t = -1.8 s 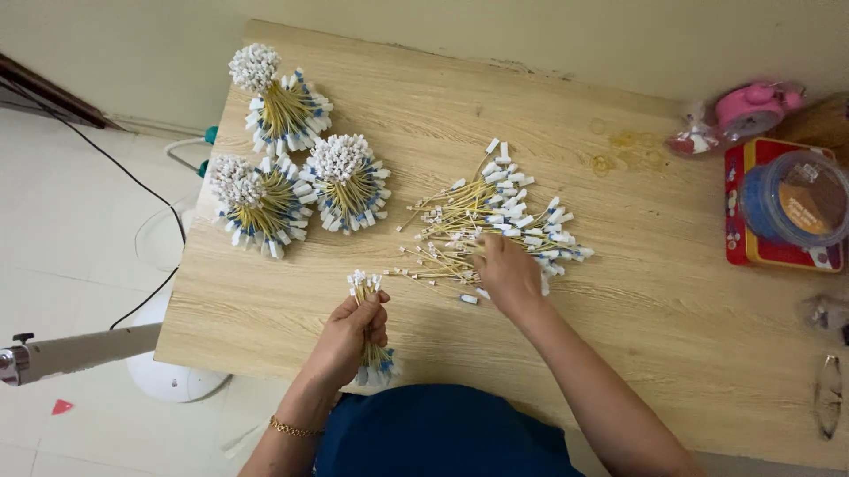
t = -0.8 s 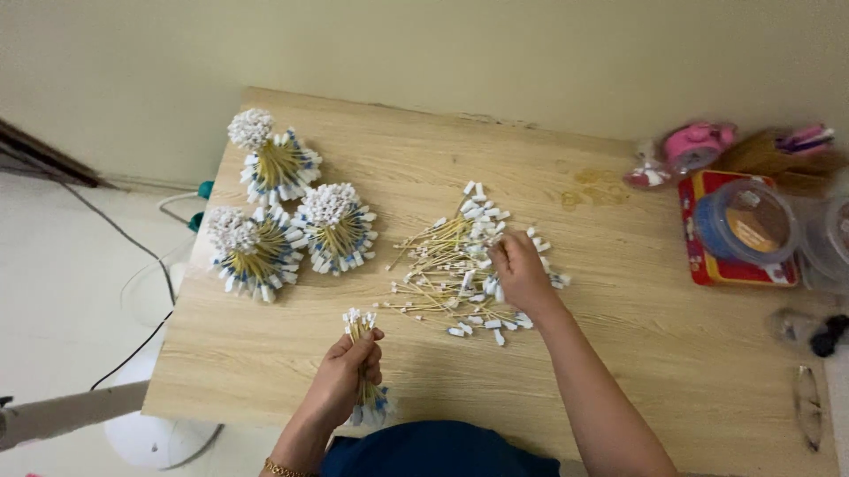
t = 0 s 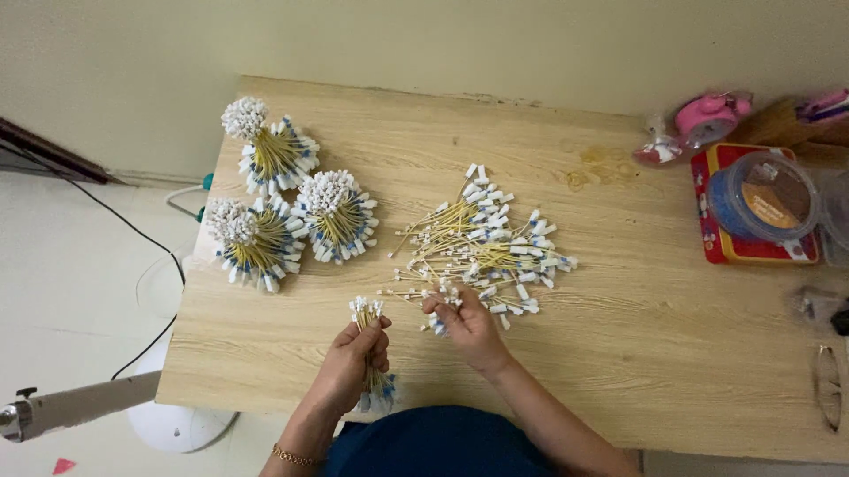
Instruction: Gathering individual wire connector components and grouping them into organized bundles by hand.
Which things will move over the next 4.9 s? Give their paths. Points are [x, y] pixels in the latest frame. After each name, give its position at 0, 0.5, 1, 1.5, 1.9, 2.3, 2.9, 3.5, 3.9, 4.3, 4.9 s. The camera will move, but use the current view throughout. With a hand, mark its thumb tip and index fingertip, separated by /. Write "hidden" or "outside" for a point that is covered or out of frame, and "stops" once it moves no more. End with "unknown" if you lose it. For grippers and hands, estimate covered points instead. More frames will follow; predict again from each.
bundle of yellow wires with white connectors: [371, 351] [372, 353] [382, 351] [389, 296] [407, 282] [384, 281] [444, 266] [429, 279] [435, 312] [409, 309] [344, 281]
small bunch of yellow connector wires: [442, 305] [445, 311] [441, 311] [444, 299] [438, 284] [464, 255] [478, 248] hidden hidden hidden hidden
left hand: [373, 321]/[388, 326] [376, 322]/[391, 328] [384, 320]/[401, 327] [411, 276]/[419, 304] [419, 261]/[433, 292] [392, 261]/[408, 266] [458, 281]/[457, 221] [443, 267]/[455, 279] [448, 276]/[466, 277] [397, 267]/[408, 272] [319, 252]/[334, 246]
right hand: [439, 311]/[444, 275] [436, 315]/[456, 262] [436, 308]/[455, 256] [435, 298]/[441, 241] [442, 291]/[447, 224] [486, 229]/[496, 183] [468, 239]/[475, 205] [447, 268]/[461, 204] [402, 267]/[382, 234] [450, 274]/[435, 253] [457, 303]/[449, 286]

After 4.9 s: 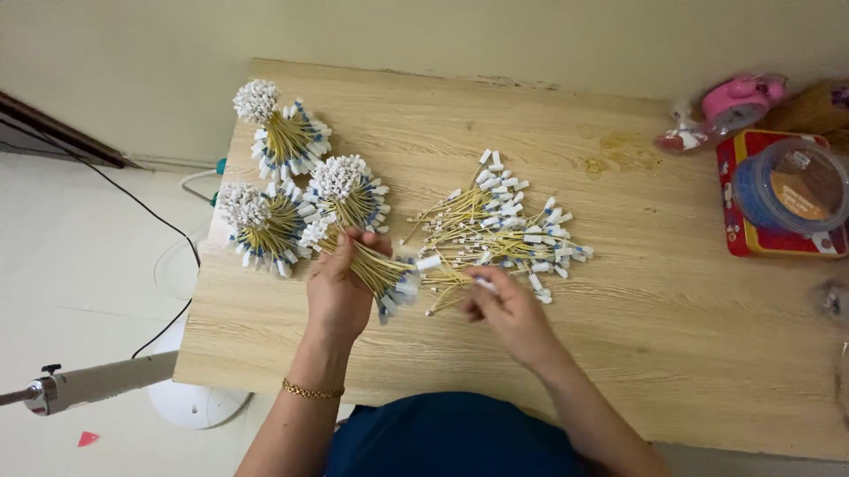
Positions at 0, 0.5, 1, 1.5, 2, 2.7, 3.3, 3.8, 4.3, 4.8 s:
bundle of yellow wires with white connectors: [361, 264] [386, 273] [386, 272] [385, 282] [364, 317] [369, 316] [418, 270] [406, 271] [431, 271] [336, 290]
small bunch of yellow connector wires: hidden hidden hidden hidden [508, 245] [525, 231] [459, 271] [447, 268] hidden hidden
left hand: [337, 234]/[352, 228] [360, 242]/[371, 235] [366, 244]/[377, 236] [377, 256]/[388, 254] [358, 286]/[366, 285] [368, 291]/[378, 287] [422, 249]/[435, 247] [413, 247]/[432, 251] [447, 282]/[457, 250] [318, 262]/[331, 263]
right hand: [474, 288]/[466, 270] [456, 317]/[457, 314] [464, 312]/[455, 305] [419, 359]/[416, 361] [502, 260]/[504, 233] [527, 228]/[520, 235] [457, 278]/[445, 262] [460, 272]/[448, 268] [448, 260]/[436, 233] [507, 286]/[509, 280]

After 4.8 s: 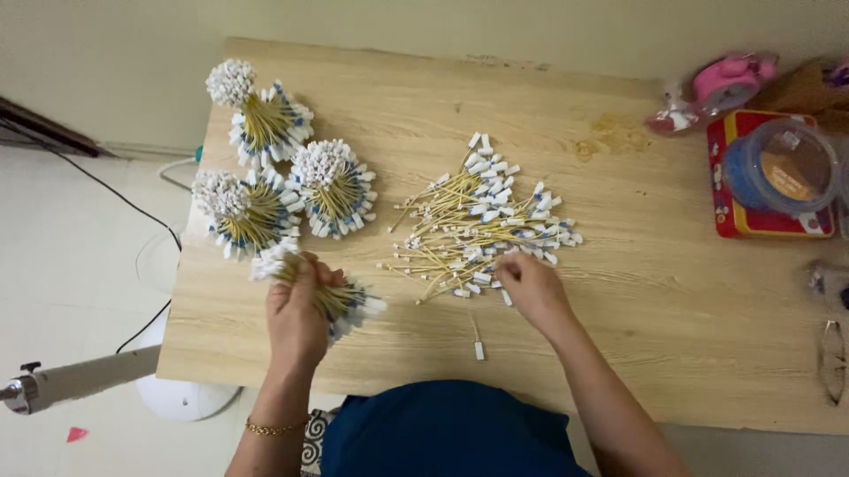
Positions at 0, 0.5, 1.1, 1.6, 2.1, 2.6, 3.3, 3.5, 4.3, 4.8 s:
bundle of yellow wires with white connectors: [318, 288] [332, 306] [335, 307] [339, 307] [339, 305] [342, 307] [354, 309] [350, 299] [358, 262] [370, 273]
small bunch of yellow connector wires: hidden hidden hidden hidden [463, 237] [484, 215] [518, 196] [494, 209] [466, 242] [453, 257]
single yellow wire with white connector: [476, 337] [468, 296] hidden hidden hidden hidden hidden hidden hidden hidden
left hand: [298, 260]/[312, 259] [315, 277]/[325, 275] [321, 279]/[331, 278] [325, 280]/[336, 277] [328, 279]/[337, 276] [329, 280]/[340, 277] [345, 281]/[360, 277] [343, 271]/[359, 264] [360, 237]/[376, 238] [385, 233]/[387, 271]
right hand: [497, 274]/[499, 268] [461, 307]/[468, 304] [447, 278]/[449, 272] [451, 278]/[456, 277] [453, 239]/[452, 227] [481, 212]/[474, 208] [535, 166]/[515, 163] [484, 210]/[472, 186] [454, 234]/[450, 254] [444, 259]/[444, 262]

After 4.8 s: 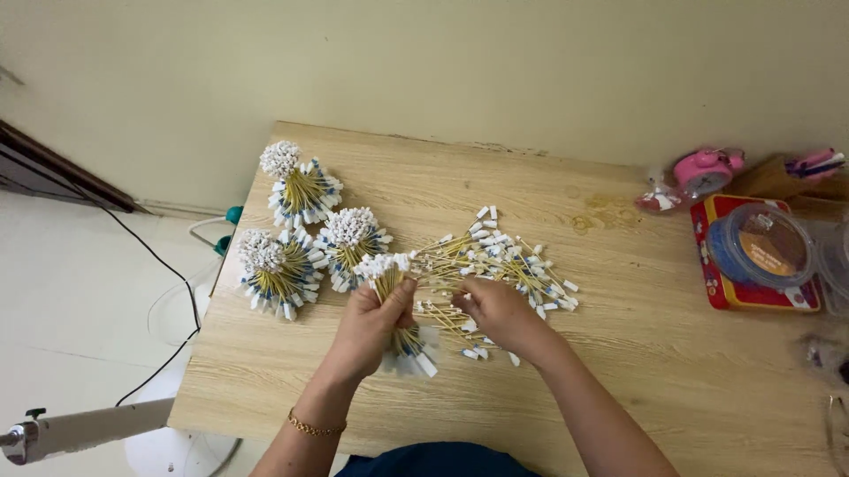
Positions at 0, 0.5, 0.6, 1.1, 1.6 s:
bundle of yellow wires with white connectors: [395, 310] [385, 304] [385, 300] [396, 297] [424, 315]
small bunch of yellow connector wires: [467, 302] [455, 297] [456, 303] [448, 303] [446, 305]
left hand: [411, 275]/[410, 309] [403, 271]/[405, 295] [402, 269]/[402, 293] [415, 280]/[418, 291] [451, 295]/[438, 315]
right hand: [459, 303]/[459, 306] [467, 303]/[446, 298] [462, 308]/[445, 307] [457, 306]/[449, 305] [439, 319]/[435, 319]

